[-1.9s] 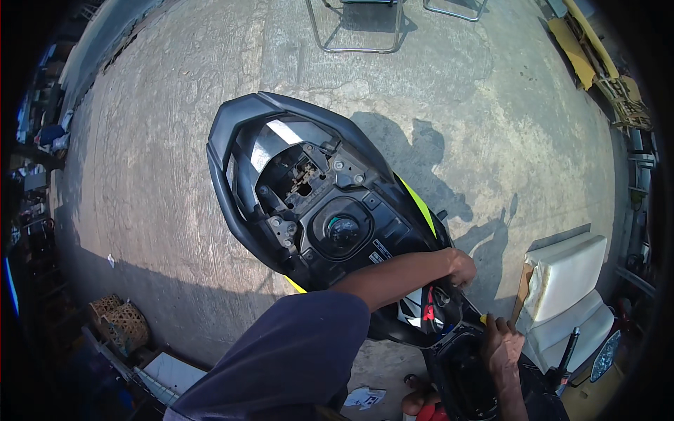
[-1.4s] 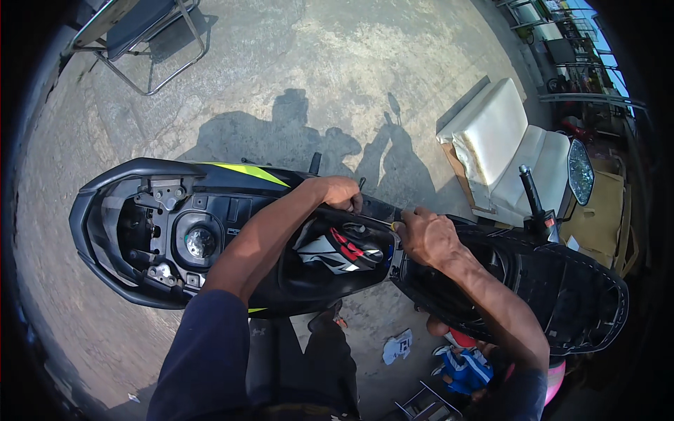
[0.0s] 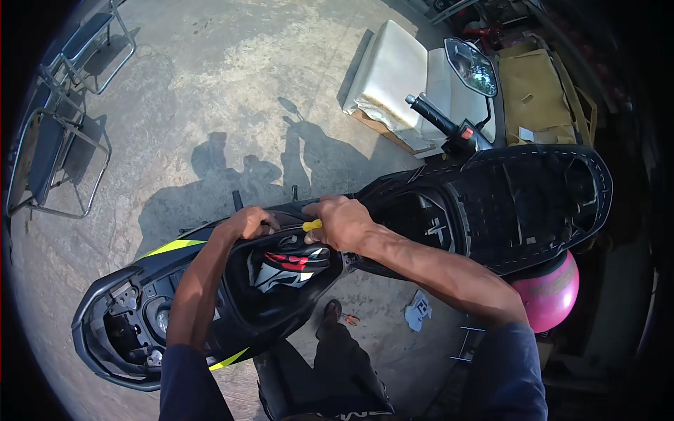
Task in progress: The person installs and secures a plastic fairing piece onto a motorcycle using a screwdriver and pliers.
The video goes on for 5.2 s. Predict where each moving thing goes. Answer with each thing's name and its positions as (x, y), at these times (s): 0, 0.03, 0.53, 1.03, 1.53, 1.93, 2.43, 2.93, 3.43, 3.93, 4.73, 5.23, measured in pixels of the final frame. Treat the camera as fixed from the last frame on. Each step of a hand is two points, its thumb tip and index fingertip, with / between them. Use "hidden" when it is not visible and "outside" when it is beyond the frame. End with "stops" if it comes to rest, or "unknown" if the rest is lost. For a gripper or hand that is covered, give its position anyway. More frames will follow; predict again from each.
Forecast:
right hand: (308, 228)/(313, 218) (309, 223)/(316, 215) (321, 229)/(332, 182) (323, 237)/(320, 199) (322, 237)/(320, 202) (330, 234)/(322, 198) (321, 234)/(314, 197) (323, 227)/(320, 187) (327, 232)/(309, 195) (323, 225)/(318, 209) (323, 229)/(308, 198) (331, 240)/(313, 204)

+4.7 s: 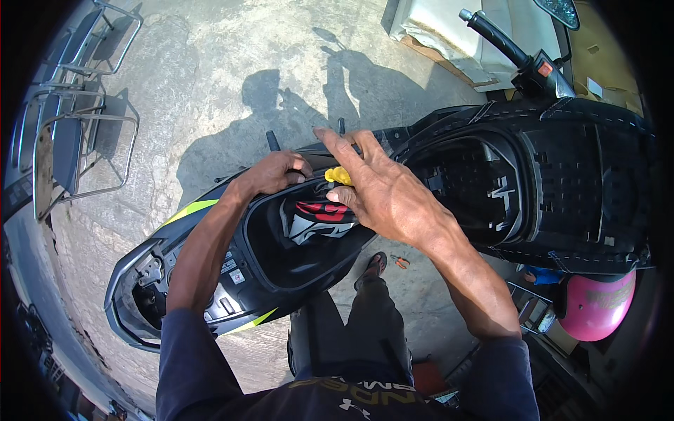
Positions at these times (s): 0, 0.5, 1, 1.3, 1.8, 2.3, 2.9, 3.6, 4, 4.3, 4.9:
yellow-handled screwdriver: (332, 175) (333, 176) (368, 163) (391, 202) (376, 282) (421, 306) (440, 321) (447, 312) (371, 214) (343, 196) (347, 188)
left hand: (302, 182)/(308, 176) (303, 183)/(309, 177) (302, 183)/(307, 178) (302, 183)/(307, 178) (296, 182)/(296, 176) (281, 168)/(271, 167) (299, 140)/(286, 142) (277, 159)/(270, 145) (300, 192)/(304, 169) (304, 189)/(308, 173) (298, 188)/(306, 173)
right hand: (351, 181)/(329, 142) (363, 194)/(338, 148) (405, 195)/(388, 152) (420, 231)/(414, 196) (394, 300)/(388, 279) (420, 315)/(424, 298) (435, 329)/(441, 318) (449, 319)/(453, 305) (387, 226)/(397, 205) (363, 201)/(373, 183) (369, 186)/(387, 182)

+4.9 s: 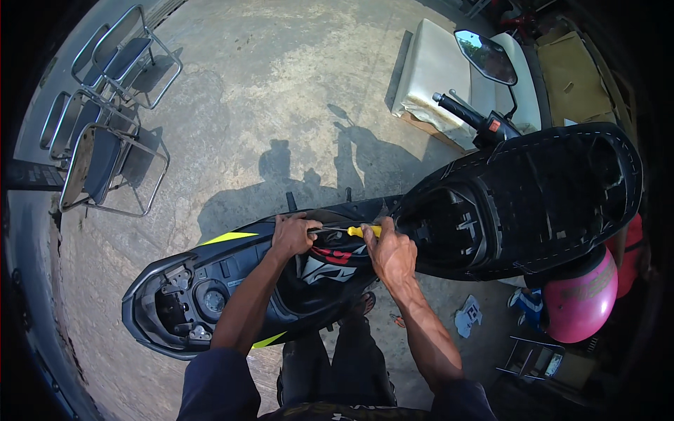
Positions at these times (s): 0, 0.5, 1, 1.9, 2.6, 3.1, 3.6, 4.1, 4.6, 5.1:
yellow-handled screwdriver: (353, 230) (350, 224) (345, 224) (343, 228) (350, 230) (342, 229) (349, 222) (350, 224) (361, 221) (365, 219)
right hand: (369, 228)/(382, 227) (346, 241)/(341, 215) (353, 233)/(350, 201) (353, 240)/(337, 211) (357, 245)/(359, 234) (355, 241)/(353, 230) (353, 223)/(362, 220) (360, 233)/(364, 222) (367, 225)/(373, 218) (376, 224)/(375, 212)

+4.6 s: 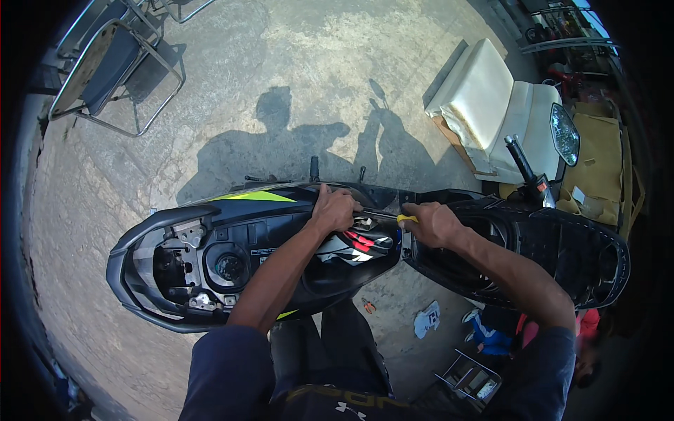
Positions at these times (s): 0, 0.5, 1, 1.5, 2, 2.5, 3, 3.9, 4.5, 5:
yellow-handled screwdriver: (401, 218) (402, 216) (396, 211) (397, 214) (394, 209) (397, 202) (395, 207) (401, 188) (394, 277) (410, 284)
left hand: (345, 220)/(357, 212) (347, 221)/(357, 210) (350, 219)/(354, 207) (347, 208)/(352, 204) (350, 205)/(351, 200) (351, 206)/(355, 201) (350, 207)/(354, 204) (351, 208)/(353, 203) (337, 209)/(334, 204) (373, 219)/(359, 227)
right hand: (407, 225)/(412, 218) (412, 224)/(413, 212) (407, 221)/(405, 211) (407, 225)/(401, 213) (405, 217)/(401, 204) (408, 203)/(403, 194) (408, 214)/(406, 201) (409, 185)/(406, 175) (399, 284)/(395, 276) (414, 291)/(408, 287)

